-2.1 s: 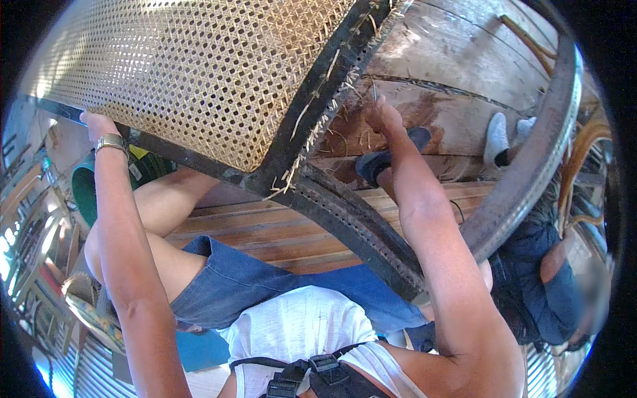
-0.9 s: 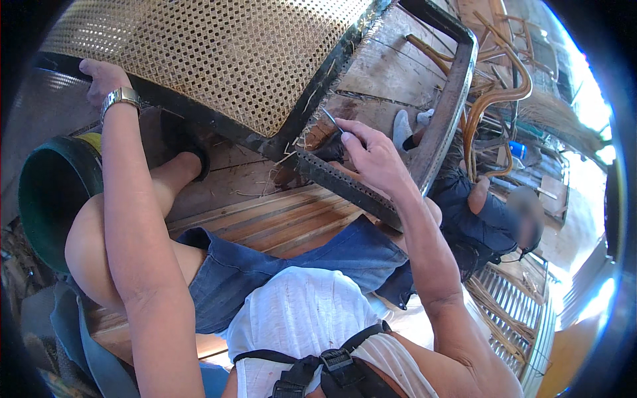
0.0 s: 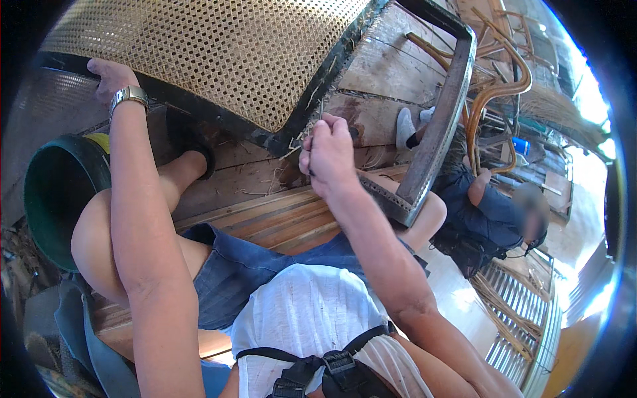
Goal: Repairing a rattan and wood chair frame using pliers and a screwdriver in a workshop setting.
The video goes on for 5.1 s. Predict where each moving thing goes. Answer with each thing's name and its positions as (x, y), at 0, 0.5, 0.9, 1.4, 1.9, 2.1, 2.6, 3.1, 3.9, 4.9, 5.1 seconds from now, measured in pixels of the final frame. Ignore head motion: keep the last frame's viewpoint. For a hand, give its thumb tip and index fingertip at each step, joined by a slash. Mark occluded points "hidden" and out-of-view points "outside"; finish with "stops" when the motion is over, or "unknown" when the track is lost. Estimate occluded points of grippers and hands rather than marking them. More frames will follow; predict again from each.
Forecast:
black and yellow screwdriver: (317, 134) (325, 127) (318, 127) (315, 123) (416, 103) (368, 123) (382, 99) (366, 86) (368, 84) (340, 68) (334, 74)
dark wooden chair with woven rattan back: (323, 76) (323, 77) (325, 79) (321, 77) (320, 81) (319, 82) (307, 87) stops
left hand: (90, 64)/(108, 93) (93, 61)/(113, 87) (97, 58)/(114, 86) (94, 59)/(112, 86) (94, 57)/(111, 84) (92, 61)/(106, 90) (90, 62)/(101, 92) (89, 62)/(99, 90) (89, 62)/(97, 88) (89, 64)/(99, 82) (92, 59)/(101, 89)
right hand: (318, 123)/(313, 119) (321, 130)/(322, 134) (313, 127)/(314, 132) (316, 121)/(305, 130) (425, 89)/(401, 94) (374, 104)/(370, 109) (393, 109)/(395, 98) (397, 43)/(390, 68) (386, 48)/(377, 71) (337, 31)/(344, 47) (335, 30)/(339, 43)

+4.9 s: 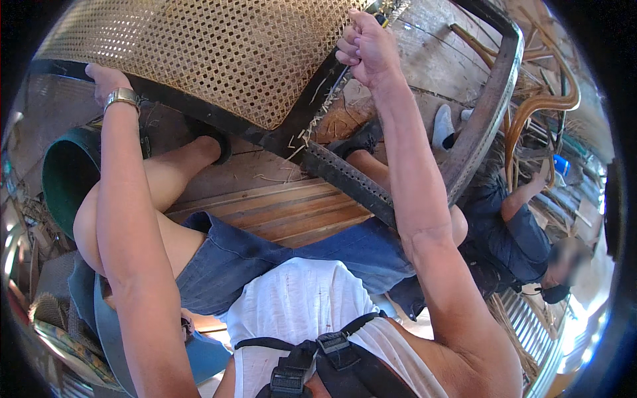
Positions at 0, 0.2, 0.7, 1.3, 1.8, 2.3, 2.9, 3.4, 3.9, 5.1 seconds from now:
black and yellow screwdriver: (354, 55) (350, 61) (372, 69) (367, 74) (363, 78) (401, 91) (384, 82) (372, 77) (327, 82) (391, 83)
right hand: (350, 12)/(358, 30) (350, 11)/(355, 25) (414, 37)/(395, 40) (383, 47)/(374, 61) (336, 73)/(353, 85) (377, 82)/(382, 91) (413, 35)/(393, 57) (397, 33)/(379, 62) (308, 49)/(321, 80) (427, 43)/(411, 62)

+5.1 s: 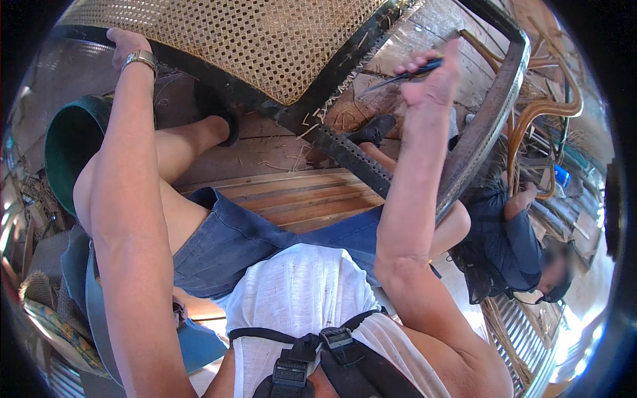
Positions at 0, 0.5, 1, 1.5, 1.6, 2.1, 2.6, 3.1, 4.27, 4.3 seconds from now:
black and yellow screwdriver: (408, 75) (388, 75) (406, 76) (391, 39) (393, 40) (380, 60) (385, 59) (365, 92) (349, 91) (351, 95)
dark wooden chair with woven rattan back: (341, 64) (341, 65) (338, 66) (335, 69) (336, 67) (339, 61) (328, 60) (351, 57) stops
right hand: (444, 41)/(428, 57) (429, 32)/(416, 62) (398, 39)/(387, 72) (368, 14)/(371, 42) (375, 13)/(382, 39) (399, 32)/(393, 41) (375, 50)/(378, 63) (342, 92)/(356, 103) (345, 87)/(356, 91) (347, 87)/(356, 91)

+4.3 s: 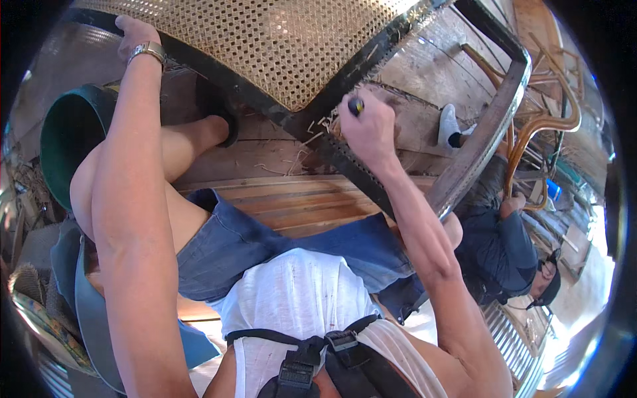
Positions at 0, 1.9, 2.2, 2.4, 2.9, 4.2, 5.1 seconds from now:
black and yellow screwdriver: (355, 105) (401, 119) (393, 137) (375, 142) (392, 107) (390, 123) (381, 132)
dark wooden chair with woven rattan back: (357, 66) (351, 73) (352, 73) (347, 71) (347, 72) (345, 65) (342, 69)
right hand: (352, 97)/(361, 102) (411, 106)/(409, 112) (377, 116)/(386, 119) (362, 127)/(373, 129) (411, 93)/(406, 100) (414, 117)/(403, 123) (394, 115)/(390, 129)

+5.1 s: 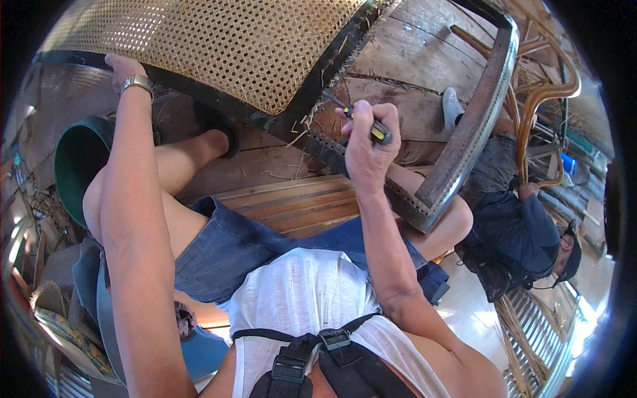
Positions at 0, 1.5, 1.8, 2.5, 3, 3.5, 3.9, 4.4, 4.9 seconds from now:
black and yellow screwdriver: (358, 117) (346, 105) (341, 103) (407, 48) (443, 54) hidden hidden hidden hidden
dark wooden chair with woven rattan back: (326, 66) (324, 71) (321, 71) (329, 44) (368, 51) (376, 51) (383, 49) stops
left hand: (107, 53)/(124, 74) (107, 57)/(121, 71) (106, 56)/(121, 72) (304, 85)/(297, 73) (304, 87)/(289, 79) (310, 98)/(315, 90) (296, 100)/(299, 89) (297, 96)/(297, 88) (290, 112)/(290, 100)
right hand: (368, 98)/(367, 113) (331, 95)/(325, 93) (335, 82)/(331, 85) (391, 46)/(394, 42) (434, 48)/(435, 51) (435, 47)/(436, 45) (437, 44)/(439, 42) (450, 50)/(450, 48) (455, 51)/(452, 51)

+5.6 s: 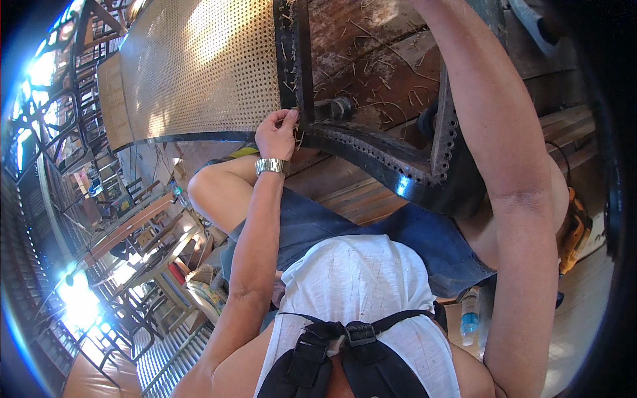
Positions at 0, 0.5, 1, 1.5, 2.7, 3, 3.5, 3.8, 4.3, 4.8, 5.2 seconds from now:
left hand: (293, 113)/(288, 114) (302, 121)/(295, 122) (298, 121)/(294, 122) (342, 91)/(348, 82) (323, 98)/(327, 92) (325, 95)/(327, 93) (332, 101)/(371, 76) (314, 102)/(347, 79) (312, 108)/(326, 96) (325, 98)/(326, 97) (326, 94)/(329, 92)

